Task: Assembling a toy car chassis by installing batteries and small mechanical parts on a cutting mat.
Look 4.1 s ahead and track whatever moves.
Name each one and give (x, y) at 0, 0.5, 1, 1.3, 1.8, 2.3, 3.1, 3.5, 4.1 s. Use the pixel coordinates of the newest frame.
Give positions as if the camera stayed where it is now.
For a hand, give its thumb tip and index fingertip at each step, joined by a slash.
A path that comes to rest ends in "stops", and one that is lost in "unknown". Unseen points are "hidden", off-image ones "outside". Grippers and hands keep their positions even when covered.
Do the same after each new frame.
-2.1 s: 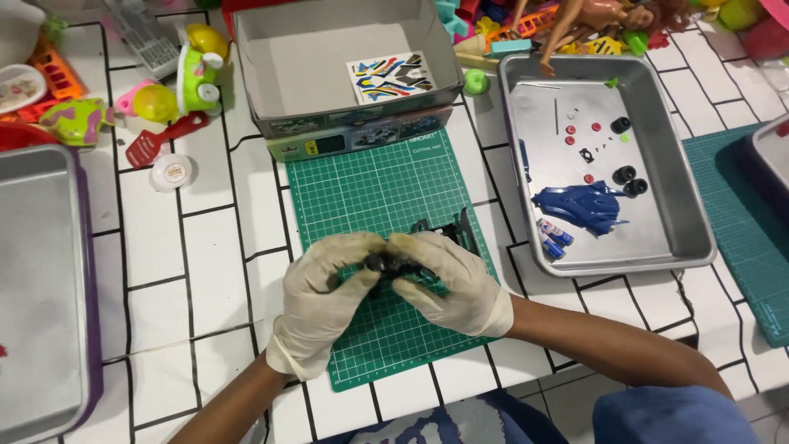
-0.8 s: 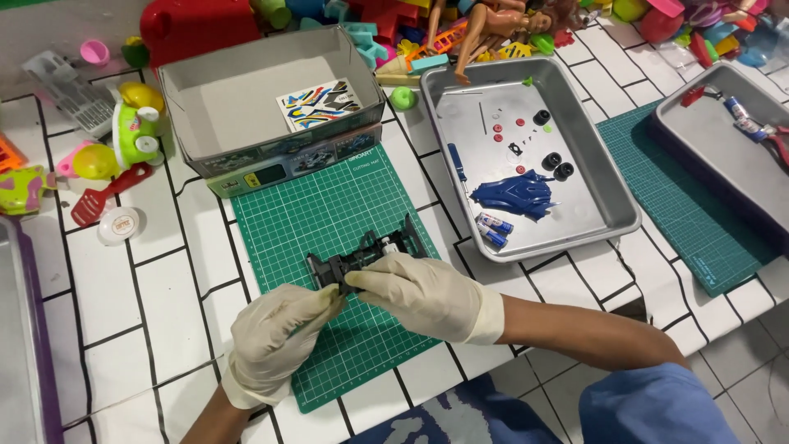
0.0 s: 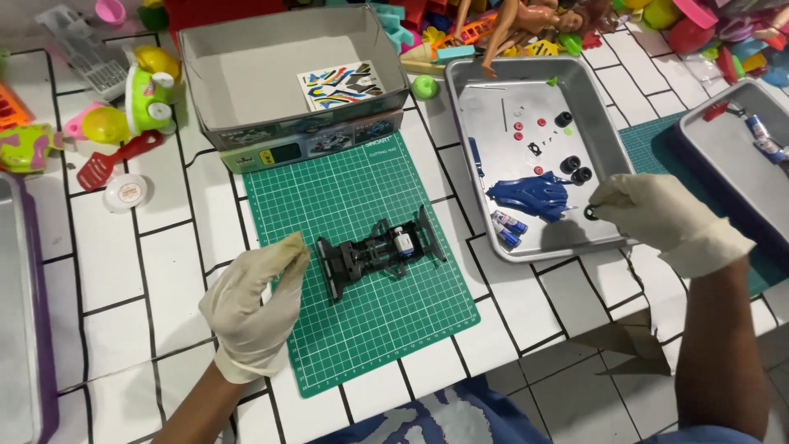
blue car body shell: (530, 195) (530, 195) (546, 182) (572, 160) (544, 202) stops
small black plastic part: (535, 148) (535, 148) (535, 148) (535, 148) (535, 148) (537, 146) (521, 138) stops
left hand: (306, 246)/(295, 240) (309, 243)/(304, 228) (315, 245)/(307, 233) (348, 272)/(318, 217) (369, 303)/(340, 232) (364, 293)/(336, 232) (363, 290)/(331, 231) (352, 276)/(323, 225) (350, 274)/(322, 227)
right hand: (600, 211)/(594, 206) (589, 181)/(579, 164) (546, 207)/(552, 167) (563, 182)/(576, 152) (539, 168)/(557, 148) (543, 151)/(539, 148) (559, 150)/(575, 150) (586, 136)/(578, 130) (504, 116)/(516, 123)

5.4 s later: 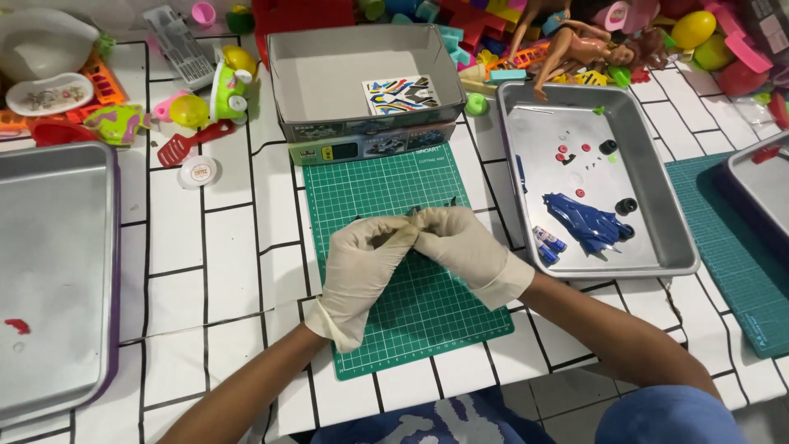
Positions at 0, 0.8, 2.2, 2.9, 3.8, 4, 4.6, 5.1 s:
black toy wheel: hidden (422, 232) (410, 229) (406, 230) (406, 235) (421, 221) hidden hidden
thin metal axle: hidden hidden (402, 249) (400, 249) (393, 250) (403, 239) (454, 262) (455, 268)
left hand: (421, 222)/(419, 222) (407, 273)/(409, 266) (406, 256)/(409, 259) (402, 249)/(416, 260) (400, 252)/(416, 256) (399, 249)/(414, 243) (420, 258)/(394, 204) (408, 234)/(393, 198)
right hand: (407, 230)/(406, 239) (434, 230)/(420, 228) (414, 232)/(414, 219) (407, 236)/(411, 222) (416, 251)/(413, 232) (418, 232)/(427, 196) (471, 297)/(462, 283) (469, 302)/(461, 292)

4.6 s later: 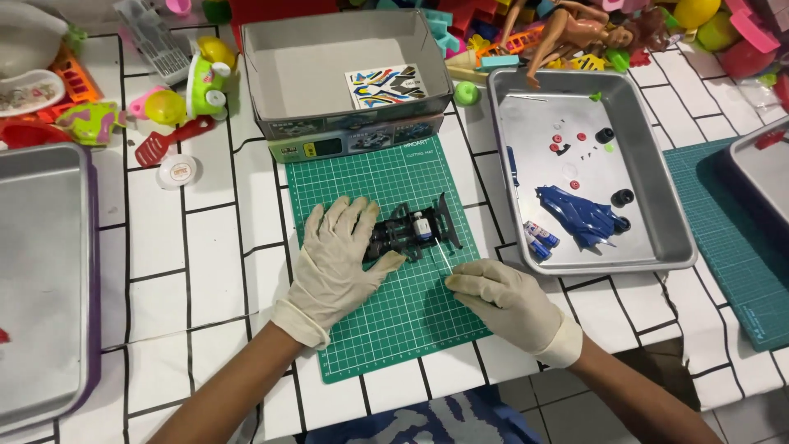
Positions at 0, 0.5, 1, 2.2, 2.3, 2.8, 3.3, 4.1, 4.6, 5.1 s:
thin metal axle: (444, 258) (445, 264) (443, 263) (437, 262) (436, 262) (436, 261) (428, 238) (429, 243) (424, 252) (424, 252)
left hand: (406, 258)/(377, 202) (393, 233)/(376, 196) (401, 248)/(377, 205) (396, 257)/(376, 214) (394, 257)/(374, 214) (393, 253)/(370, 223) (398, 253)/(373, 226) (397, 255)/(375, 225) (399, 259)/(374, 216) (410, 254)/(379, 209)
right hand: (458, 296)/(449, 282) (457, 300)/(449, 291) (457, 300)/(447, 290) (446, 296)/(442, 285) (447, 295)/(442, 284) (448, 293)/(441, 283) (440, 262)/(434, 258) (444, 261)/(443, 262) (490, 278)/(486, 255) (621, 151)/(615, 149)

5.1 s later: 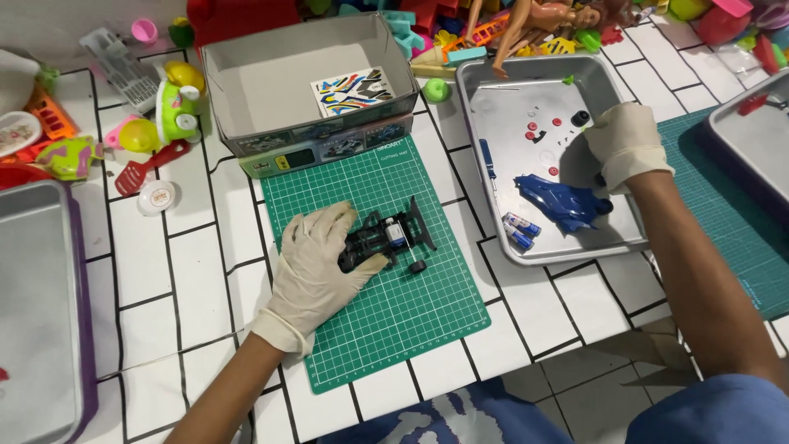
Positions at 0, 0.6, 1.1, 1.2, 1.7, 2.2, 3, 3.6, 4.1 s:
black toy car chassis: (375, 239) (367, 246) (364, 244) (366, 244) (364, 246) (360, 248) (374, 240) stops
left hand: (387, 258)/(354, 216) (373, 260)/(359, 228) (366, 264)/(351, 226) (367, 265)/(352, 226) (370, 268)/(356, 228) (367, 271)/(353, 228) (392, 257)/(392, 216) stops
right hand: (600, 133)/(594, 132) (463, 189)/(447, 179) (393, 222)/(385, 211) (393, 221)/(384, 212) (391, 221)/(378, 221) (391, 220)/(381, 216) (413, 281)/(408, 262) stops

